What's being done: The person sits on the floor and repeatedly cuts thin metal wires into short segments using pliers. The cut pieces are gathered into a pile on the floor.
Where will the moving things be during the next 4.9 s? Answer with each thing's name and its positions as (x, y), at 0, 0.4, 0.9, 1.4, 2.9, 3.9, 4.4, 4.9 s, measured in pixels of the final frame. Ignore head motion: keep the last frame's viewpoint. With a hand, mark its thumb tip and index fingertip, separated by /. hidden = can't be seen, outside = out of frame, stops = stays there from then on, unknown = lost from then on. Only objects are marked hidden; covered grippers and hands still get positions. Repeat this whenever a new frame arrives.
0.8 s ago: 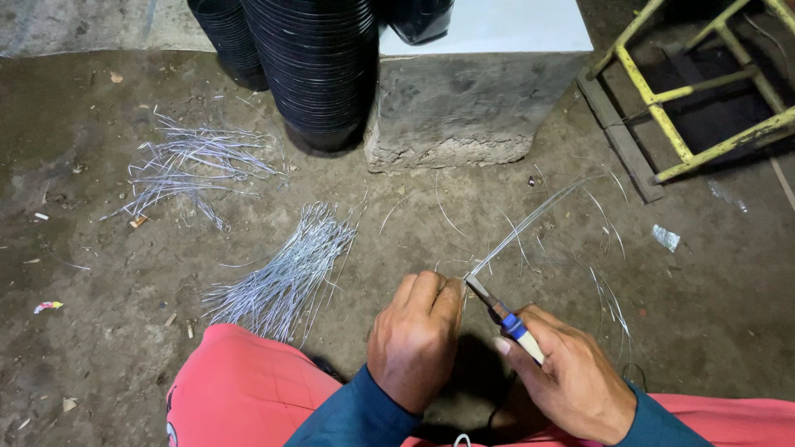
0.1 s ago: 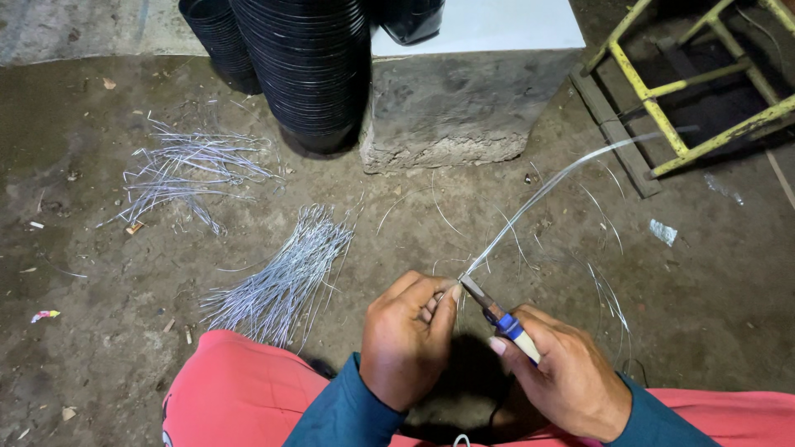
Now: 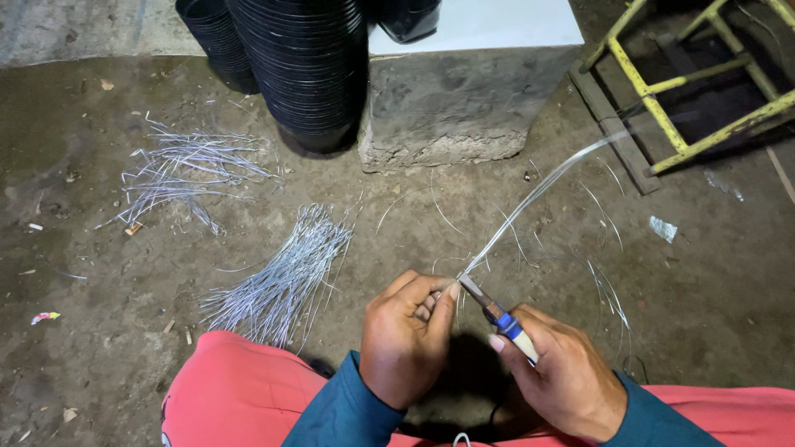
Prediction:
pliers with blue and white handles: (503, 320) (503, 322) (505, 326) (506, 327) (497, 307) (495, 317) (527, 292) (538, 284)
bunch of long thin metal wires: (524, 205) (524, 202) (525, 210) (526, 203) (518, 188) (521, 189) (479, 194) (477, 223)
left hand: (453, 292)/(453, 287) (454, 297)/(459, 299) (450, 296)/(459, 301) (449, 294)/(461, 299) (449, 291)/(444, 280) (452, 291)/(447, 281) (450, 290)/(453, 281) (476, 309)/(486, 302)
right hand: (495, 345)/(508, 341) (494, 352)/(494, 346) (494, 350)/(496, 335) (495, 346)/(501, 344) (495, 331)/(488, 310) (491, 339)/(496, 329) (501, 323)/(505, 317) (499, 319)/(496, 315)

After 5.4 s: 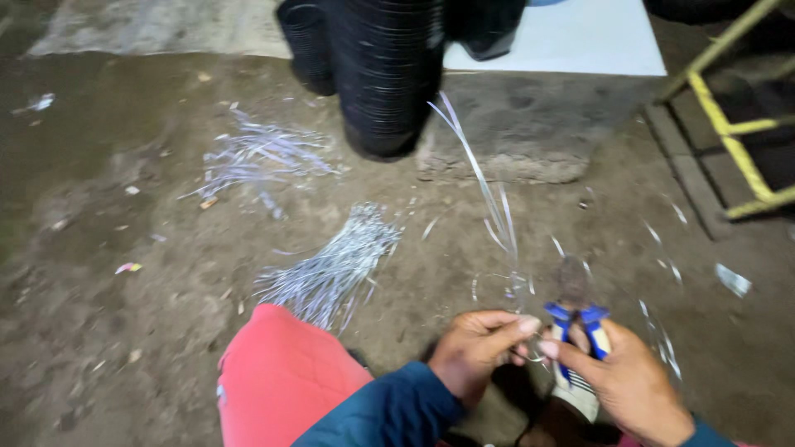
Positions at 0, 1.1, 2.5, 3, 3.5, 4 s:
pliers with blue and white handles: (575, 315) (520, 330) (483, 385) stops
bunch of long thin metal wires: (499, 223) (451, 282) (486, 270) (498, 295) (507, 306) (509, 301)
left hand: (525, 324)/(534, 329) (448, 282)/(458, 275) (476, 284)/(480, 277) (492, 302)/(496, 296) (493, 314)/(500, 307) (506, 303)/(515, 299)
right hand: (548, 345)/(551, 335) (504, 355)/(505, 349) (498, 286)/(491, 281) (508, 292)/(502, 291) (520, 310)/(512, 305) (516, 294)/(527, 297)

